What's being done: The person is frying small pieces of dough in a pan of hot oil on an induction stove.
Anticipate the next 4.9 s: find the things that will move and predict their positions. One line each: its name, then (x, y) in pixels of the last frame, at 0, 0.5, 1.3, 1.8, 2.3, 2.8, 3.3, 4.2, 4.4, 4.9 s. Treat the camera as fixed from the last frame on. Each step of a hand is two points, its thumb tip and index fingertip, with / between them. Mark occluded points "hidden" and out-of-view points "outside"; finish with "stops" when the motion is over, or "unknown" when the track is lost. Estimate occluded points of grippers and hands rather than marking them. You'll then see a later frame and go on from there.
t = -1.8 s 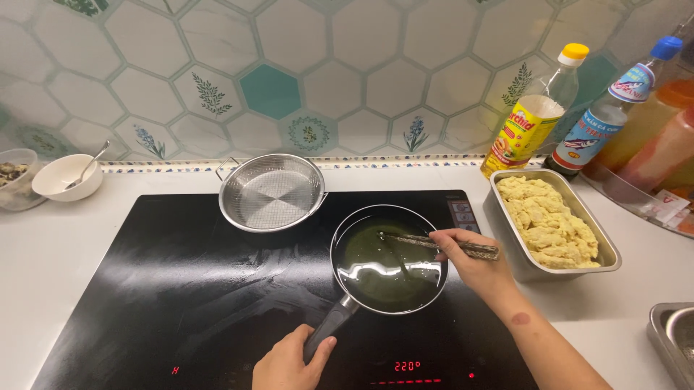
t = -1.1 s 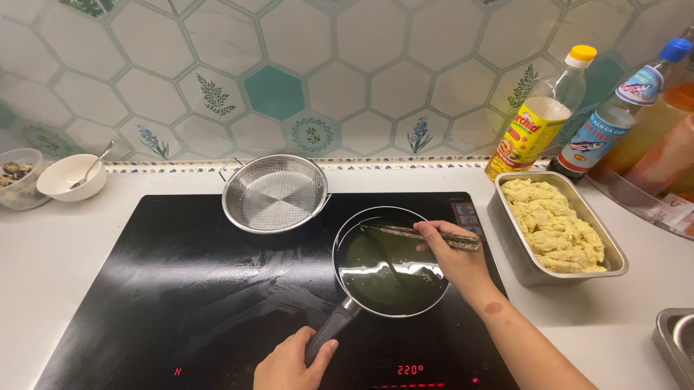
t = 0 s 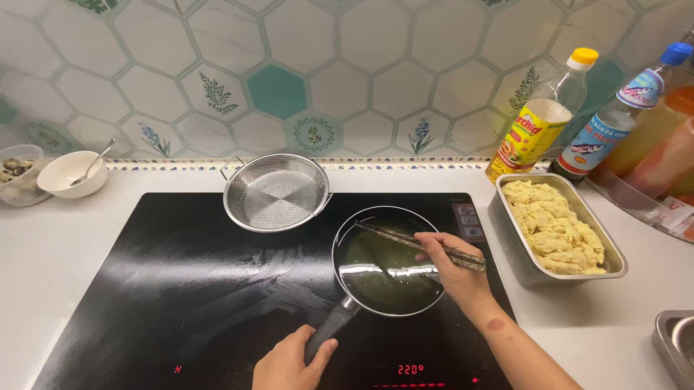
pair of chopsticks: (421, 245) (364, 211) (332, 207) (337, 195) (400, 175) (468, 249) (465, 273) (439, 251) (434, 246) (417, 239)
left hand: (333, 343)/(315, 347) (333, 348)/(316, 347) (291, 255)/(279, 238) (284, 235)/(282, 229) (294, 239)/(288, 226) (321, 311)/(315, 301) (323, 337)/(316, 326) (322, 342)/(316, 333) stops
right hand: (425, 240)/(416, 239) (364, 214)/(359, 204) (331, 221)/(320, 215) (339, 210)/(328, 205) (391, 168)/(387, 173) (473, 234)/(462, 238) (466, 265)/(456, 263) (441, 246)/(434, 242) (434, 240)/(428, 238) (422, 229)/(412, 232)

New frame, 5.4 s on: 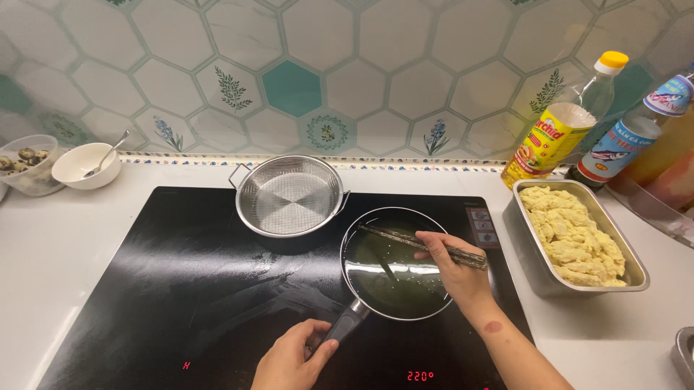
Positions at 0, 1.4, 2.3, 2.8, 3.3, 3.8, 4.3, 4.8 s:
pair of chopsticks: (425, 245) (455, 245) (490, 273) (488, 277) (487, 282) (490, 287) (487, 292) (486, 301)
left hand: (335, 344)/(327, 331) (322, 336)/(317, 321) (340, 349)/(329, 329) (342, 346)/(330, 327) (343, 350)/(328, 327) stops
right hand: (428, 239)/(418, 236) (470, 233)/(454, 236) (486, 268)/(478, 264) (482, 275)/(473, 268) (483, 283)/(473, 273) (486, 287)/(475, 278) (482, 294)/(470, 282) (483, 299)/(472, 283)

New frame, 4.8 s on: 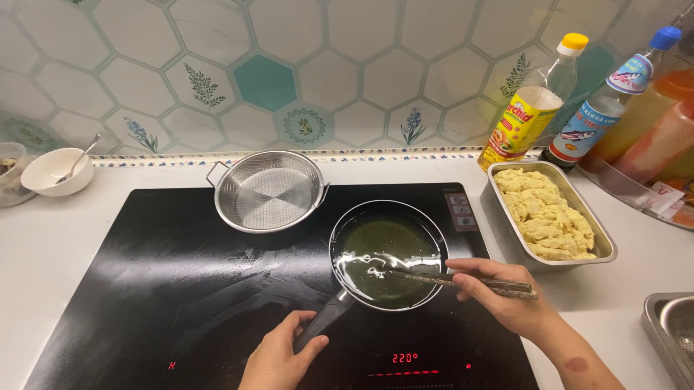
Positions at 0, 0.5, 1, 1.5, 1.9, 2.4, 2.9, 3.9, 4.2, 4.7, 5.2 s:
pair of chopsticks: (462, 282) (467, 278) (463, 273) (450, 265) (452, 267) (465, 270) (467, 272) stops
right hand: (459, 280)/(448, 266) (466, 278)/(457, 267) (463, 272)/(452, 266) (452, 263)/(441, 257) (453, 264)/(442, 258) (469, 268)/(458, 262) (469, 271)/(458, 264) stops

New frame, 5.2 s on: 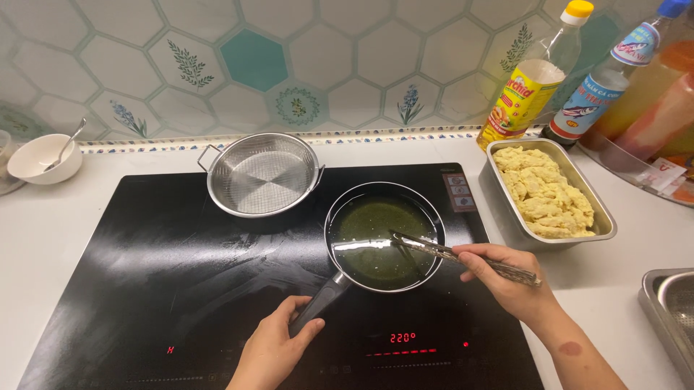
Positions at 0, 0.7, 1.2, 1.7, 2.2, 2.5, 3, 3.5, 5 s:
pair of chopsticks: (466, 258) (470, 232) (461, 241) (645, 211) (618, 229) (645, 228) (565, 216) (461, 236) (625, 178)
small yellow dough piece: hidden hidden hidden hidden hidden (529, 214) (438, 193) (345, 237) (345, 237)
left hand: (321, 322)/(309, 304) (368, 325)/(361, 303) (482, 331)/(480, 322) (533, 258)/(537, 247) (527, 274)/(530, 270) (441, 274)/(444, 249) (312, 307)/(304, 298) (313, 309)/(306, 292) (323, 325)/(306, 322)
right hand: (467, 259)/(457, 250) (503, 215)/(469, 225) (483, 223)/(459, 230) (659, 202)/(642, 196) (616, 222)/(608, 216) (673, 208)/(641, 220) (612, 195)/(569, 211) (463, 224)/(447, 224) (620, 160)/(603, 172)

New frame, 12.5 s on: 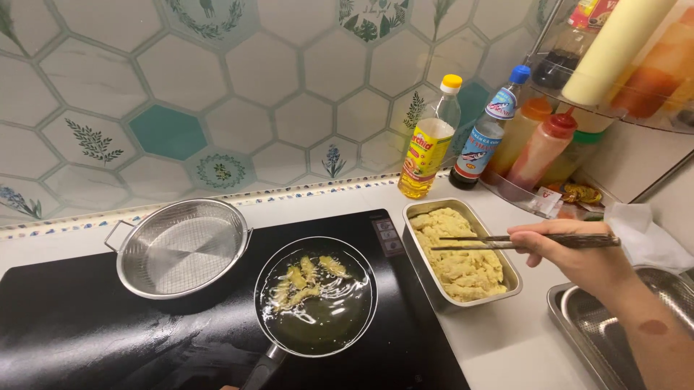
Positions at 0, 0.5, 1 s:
pair of chopsticks: (526, 242) (498, 236) (543, 210)
small yellow dough piece: hidden (424, 242) (450, 216)
right hand: (522, 240)/(514, 234) (503, 218)/(492, 230) (583, 187)/(559, 206)

